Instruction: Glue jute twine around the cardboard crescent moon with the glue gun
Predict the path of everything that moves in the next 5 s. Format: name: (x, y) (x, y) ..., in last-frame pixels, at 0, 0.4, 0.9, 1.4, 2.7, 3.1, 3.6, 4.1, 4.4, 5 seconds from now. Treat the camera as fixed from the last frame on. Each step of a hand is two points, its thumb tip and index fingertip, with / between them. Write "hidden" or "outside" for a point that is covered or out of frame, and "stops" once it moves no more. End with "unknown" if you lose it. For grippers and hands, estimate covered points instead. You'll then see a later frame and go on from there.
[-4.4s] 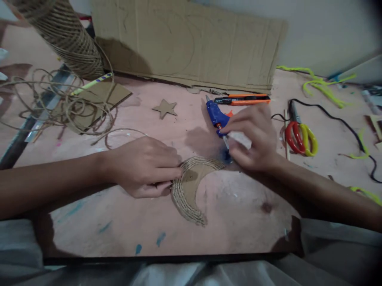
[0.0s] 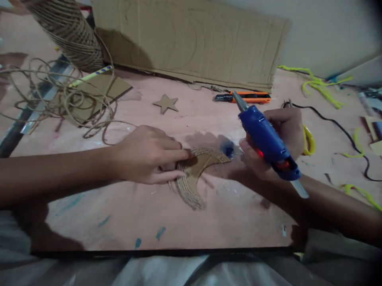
twine-edged cardboard crescent moon: (193, 165) (187, 155) (187, 154) (187, 155) (190, 159) (190, 159) (190, 159) (190, 159) (198, 162) (198, 163)
blue hot glue gun: (267, 141) (249, 132) (253, 145) (252, 143) (229, 170) (224, 170) (225, 163) (241, 178) (228, 185) (224, 190)
loose jute twine strand: (122, 122) (123, 118) (120, 120) (115, 126) (124, 122) (123, 121) stops
left hand: (185, 173)/(187, 160) (176, 149)/(192, 144) (173, 174)/(189, 143) (184, 187)/(186, 142) (172, 180)/(184, 152) (174, 179)/(183, 154) (173, 178)/(184, 155) (170, 174)/(186, 154) (173, 162)/(192, 152) (174, 159)/(189, 154)
right hand: (227, 147)/(247, 127) (228, 139)/(235, 137) (218, 154)/(240, 150) (224, 150)/(240, 150) (205, 176)/(225, 168) (199, 175)/(226, 168) (205, 167)/(216, 158) (220, 171)/(214, 165) (211, 167)/(217, 167) (210, 172)/(215, 173)

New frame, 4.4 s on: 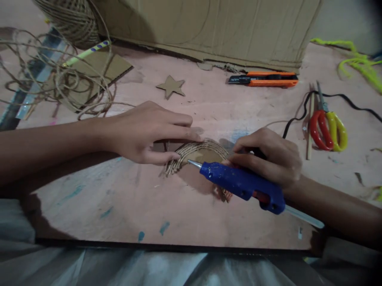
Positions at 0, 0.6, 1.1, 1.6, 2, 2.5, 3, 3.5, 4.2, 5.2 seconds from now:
blue hot glue gun: (242, 183) (237, 187) (232, 186) (231, 185) (230, 185) (230, 185) (231, 183) (231, 185) (232, 183) (233, 182)
right hand: (222, 161)/(229, 160) (221, 166)/(226, 168) (220, 162)/(222, 165) (221, 162)/(221, 166) (221, 162)/(220, 167) (223, 163)/(221, 166) (223, 162)/(221, 166) (222, 164)/(222, 166) (223, 159)/(225, 165) (224, 158)/(225, 164)

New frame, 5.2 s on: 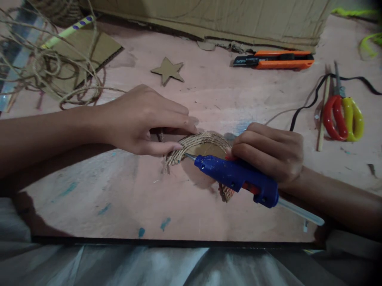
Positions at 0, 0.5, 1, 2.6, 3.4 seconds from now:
blue hot glue gun: (238, 176) (238, 175) (240, 173) (243, 171) (245, 170)
right hand: (228, 151)/(229, 157) (229, 150)/(230, 157) (231, 152)/(230, 155) (233, 159)/(235, 155) (234, 153)/(240, 156)

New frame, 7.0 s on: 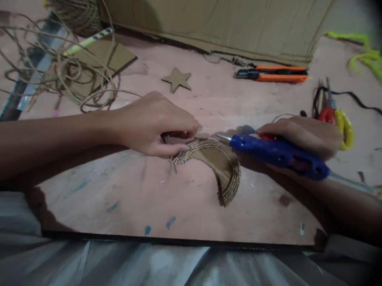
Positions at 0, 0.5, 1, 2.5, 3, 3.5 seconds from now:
twine-edged cardboard crescent moon: (217, 156) (217, 142) stops
loose jute twine strand: (127, 92) (131, 108) (131, 102) (129, 116) (131, 111) (131, 105)
thin wooden stick: (319, 99) (319, 99) (319, 127) hidden hidden hidden
left hand: (186, 146)/(183, 144) (192, 178)/(175, 173) (193, 142)/(175, 150) (202, 140)/(201, 148) (202, 137)/(199, 145) (202, 136)/(198, 142)

